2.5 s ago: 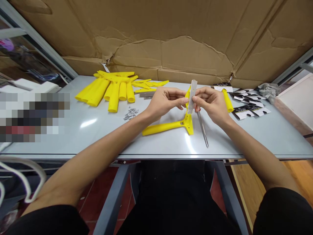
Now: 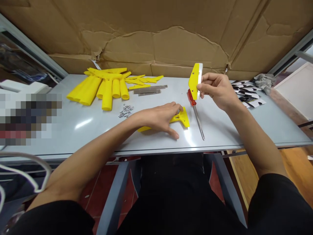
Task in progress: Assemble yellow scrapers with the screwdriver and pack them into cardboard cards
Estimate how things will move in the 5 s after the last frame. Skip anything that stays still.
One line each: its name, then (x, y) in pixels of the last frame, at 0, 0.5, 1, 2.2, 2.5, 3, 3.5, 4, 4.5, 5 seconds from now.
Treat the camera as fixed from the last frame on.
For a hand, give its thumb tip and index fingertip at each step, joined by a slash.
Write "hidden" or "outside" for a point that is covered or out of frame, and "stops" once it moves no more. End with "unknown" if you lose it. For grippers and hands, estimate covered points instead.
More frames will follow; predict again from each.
yellow scraper handle: (169, 121) (171, 101) (170, 102) (164, 110) stops
yellow clamp plate: (194, 81) (187, 94) (182, 95) (181, 89) (181, 88) stops
metal scraper blade: (200, 77) (192, 90) (187, 92) (185, 86) (186, 86) (186, 85) (186, 84) stops
left hand: (181, 133)/(181, 114) (182, 108)/(180, 95) (184, 99)/(179, 98) (190, 95)/(183, 95) (188, 92)/(182, 95) (189, 95)/(183, 95) (188, 94)/(183, 93) stops
right hand: (194, 88)/(197, 85) (189, 102)/(193, 97) (184, 103)/(186, 94) (185, 93)/(183, 91) (189, 91)/(183, 92) (187, 87)/(186, 92) (188, 88)/(185, 90) (188, 88)/(184, 89) (188, 90)/(184, 91) (189, 87)/(184, 89)

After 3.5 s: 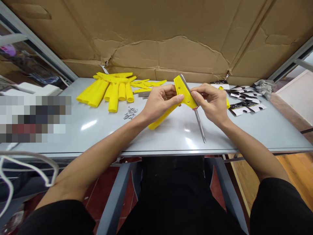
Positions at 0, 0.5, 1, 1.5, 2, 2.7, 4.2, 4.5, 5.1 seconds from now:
yellow scraper handle: (169, 112) (169, 111) (168, 111) (168, 111) (127, 71) (134, 76) (142, 84) (147, 77) (150, 97)
yellow clamp plate: (184, 92) (184, 93) (183, 92) (183, 92) (127, 39) (136, 53) (148, 61) (158, 65) (185, 104)
metal scraper blade: (188, 89) (188, 89) (187, 88) (187, 88) (129, 31) (140, 48) (152, 57) (163, 61) (190, 107)
left hand: (190, 98)/(186, 97) (191, 98)/(185, 98) (191, 98)/(185, 97) (191, 96)/(184, 97) (121, 37)/(135, 47) (133, 51)/(141, 58) (153, 63)/(149, 71) (162, 70)/(159, 71) (173, 108)/(180, 110)
right hand: (190, 92)/(187, 95) (190, 93)/(187, 94) (190, 95)/(186, 96) (191, 92)/(186, 93) (161, 112)/(155, 113) (145, 109)/(146, 112) (151, 117)/(151, 120) (175, 86)/(172, 88) (184, 100)/(184, 99)

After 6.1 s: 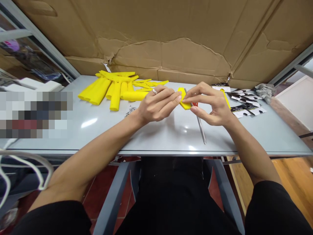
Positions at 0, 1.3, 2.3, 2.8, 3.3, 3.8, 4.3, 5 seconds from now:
yellow scraper handle: (146, 97) (140, 82) (133, 77) (136, 81) (160, 101) (162, 103) (161, 101) (150, 83)
yellow clamp plate: (184, 99) (148, 54) (136, 49) (140, 53) (172, 77) (176, 80) (174, 78) (162, 67)
metal scraper blade: (188, 97) (152, 48) (139, 43) (144, 47) (177, 72) (181, 76) (179, 74) (166, 63)
small metal screw: hidden (139, 49) (127, 44) (131, 48) (164, 71) (168, 74) (166, 72) (155, 65)
left hand: (178, 103)/(177, 101) (149, 62)/(150, 51) (133, 54)/(135, 46) (139, 60)/(137, 50) (172, 81)/(170, 72) (176, 85)/(174, 75) (175, 83)/(172, 72) (164, 75)/(156, 64)
right hand: (190, 109)/(182, 106) (179, 109)/(175, 106) (135, 113)/(136, 117) (152, 106)/(147, 108) (184, 89)/(184, 84) (184, 89)/(184, 80) (190, 84)/(185, 80) (182, 91)/(181, 94)

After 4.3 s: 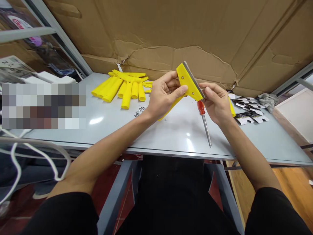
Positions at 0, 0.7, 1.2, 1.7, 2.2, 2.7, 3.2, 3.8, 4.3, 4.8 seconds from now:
yellow scraper handle: (175, 103) (166, 86) (166, 100) (175, 106) (177, 106) (176, 110) (174, 114) (174, 114) (178, 100) (176, 97)
yellow clamp plate: (189, 83) (178, 72) (176, 80) (184, 86) (186, 87) (186, 86) (186, 88) (185, 88) (190, 90) (187, 88)
metal scraper blade: (194, 80) (182, 69) (179, 76) (188, 82) (190, 83) (189, 81) (190, 84) (189, 84) (195, 87) (192, 86)
small metal screw: (182, 78) (172, 70) (170, 76) (180, 83) (183, 85) (182, 84) (181, 85) (181, 85) (186, 88) (184, 86)
small metal screw: (165, 120) (165, 120) (178, 109) (191, 98) hidden hidden hidden hidden hidden hidden
left hand: (192, 89)/(187, 77) (181, 80)/(172, 69) (178, 84)/(170, 77) (189, 91)/(182, 80) (192, 94)/(184, 84) (192, 93)/(183, 82) (191, 92)/(183, 86) (191, 93)/(183, 86) (196, 97)/(186, 88) (193, 94)/(185, 82)
right hand: (203, 90)/(197, 86) (194, 95)/(191, 98) (171, 124)/(169, 126) (190, 99)/(193, 98) (190, 99)/(193, 95) (192, 99)/(190, 97) (188, 103)/(188, 99) (192, 100)/(190, 98) (192, 103)/(194, 92) (190, 101)/(192, 94)

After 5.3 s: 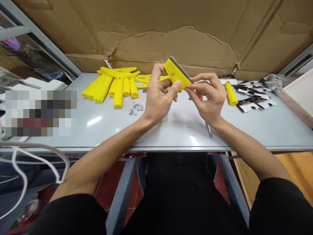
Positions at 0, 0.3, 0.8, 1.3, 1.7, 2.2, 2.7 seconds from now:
yellow scraper handle: (170, 95) (169, 105) (163, 107) (164, 97) (164, 106) stops
yellow clamp plate: (177, 75) (178, 75) (174, 74) (184, 88) (187, 121) (185, 121) (184, 124)
metal scraper blade: (181, 69) (181, 70) (178, 70) (191, 87) (192, 122) (188, 124) (188, 126)
red-handled screwdriver: (206, 123) (206, 123) (206, 123) (206, 123) (204, 110) (221, 67) (222, 65)
small metal screw: (173, 74) (172, 74) (167, 71) hidden hidden hidden hidden
left hand: (184, 83)/(174, 73) (183, 83)/(173, 73) (186, 87)/(169, 74) (188, 99)/(187, 89) (184, 120)/(184, 124) (182, 117)/(182, 120) (182, 121)/(179, 124)
right hand: (187, 89)/(186, 87) (189, 89)/(185, 89) (185, 96)/(178, 89) (200, 84)/(198, 85) (197, 94)/(196, 90) (217, 39)/(221, 21) (238, 38)/(263, 2)

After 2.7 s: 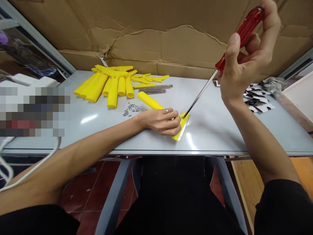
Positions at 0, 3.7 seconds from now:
yellow scraper handle: (158, 108) (152, 102)
yellow clamp plate: (180, 127) (176, 114)
metal scraper blade: (184, 129) (180, 117)
red-handled screwdriver: (219, 68) (194, 104)
left hand: (177, 123)/(175, 127) (174, 110)/(177, 113)
right hand: (238, 39)/(265, 1) (179, 118)/(184, 108)

